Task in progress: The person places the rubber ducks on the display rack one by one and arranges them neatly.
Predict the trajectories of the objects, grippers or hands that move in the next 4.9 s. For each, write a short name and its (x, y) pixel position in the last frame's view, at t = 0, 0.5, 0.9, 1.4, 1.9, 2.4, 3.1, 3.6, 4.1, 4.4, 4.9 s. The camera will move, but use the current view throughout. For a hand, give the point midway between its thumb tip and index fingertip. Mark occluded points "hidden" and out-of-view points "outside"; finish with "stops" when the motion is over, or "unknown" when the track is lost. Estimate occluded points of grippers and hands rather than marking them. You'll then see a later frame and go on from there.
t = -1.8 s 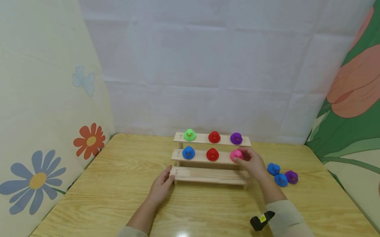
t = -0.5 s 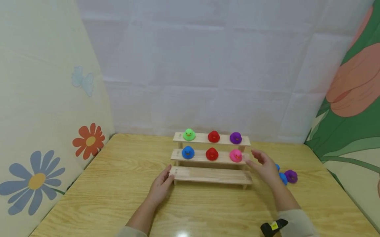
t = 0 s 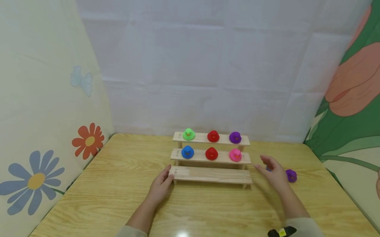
blue rubber duck: (281, 178) (281, 178) (281, 178) (281, 179) (280, 179) (280, 178) (280, 178) (279, 175) (274, 172) (268, 171) (257, 168)
right hand: (245, 159) (256, 165) (263, 168) (265, 172) (265, 175) (266, 175) (266, 175) (265, 173) (259, 170) (254, 167) (244, 166)

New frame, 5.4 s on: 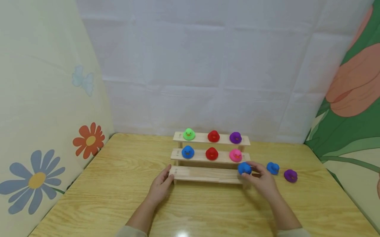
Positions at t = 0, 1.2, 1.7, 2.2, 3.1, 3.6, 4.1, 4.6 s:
blue rubber duck: (245, 169) (210, 171) (200, 172) (192, 171) (187, 172) stops
right hand: (231, 166) (197, 169) (187, 169) (179, 168) (173, 169) (172, 169) (179, 169) (195, 168)

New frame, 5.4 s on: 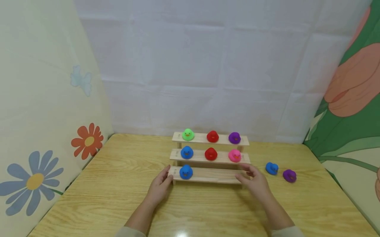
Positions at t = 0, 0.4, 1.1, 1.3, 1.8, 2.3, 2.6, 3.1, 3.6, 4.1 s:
right hand: (224, 168) (242, 166) (264, 167) (268, 169) (276, 169) (276, 170) (276, 171) stops

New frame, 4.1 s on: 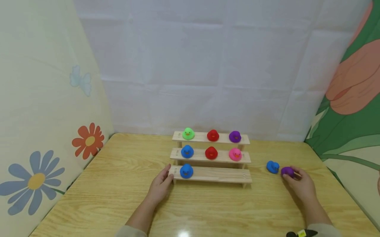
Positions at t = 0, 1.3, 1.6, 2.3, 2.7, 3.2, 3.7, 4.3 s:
purple rubber duck: (287, 172) (264, 170) (258, 170) (244, 171) (235, 172) (225, 173) (217, 173) (212, 173)
right hand: (274, 169) (251, 167) (244, 167) (230, 169) (221, 169) (211, 171) (203, 171) (198, 171)

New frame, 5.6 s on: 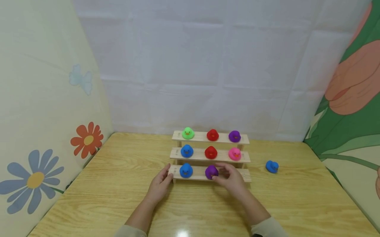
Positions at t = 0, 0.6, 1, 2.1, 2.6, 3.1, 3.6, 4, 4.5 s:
right hand: (201, 170) (214, 170) (226, 169) (258, 164) (259, 163) (258, 164) stops

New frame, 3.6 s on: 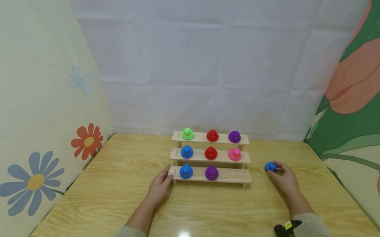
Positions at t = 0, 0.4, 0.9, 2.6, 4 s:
blue rubber duck: (271, 167) (270, 168) (270, 168) (256, 171) hidden
right hand: (257, 165) (257, 165) (257, 166) (243, 167) unknown

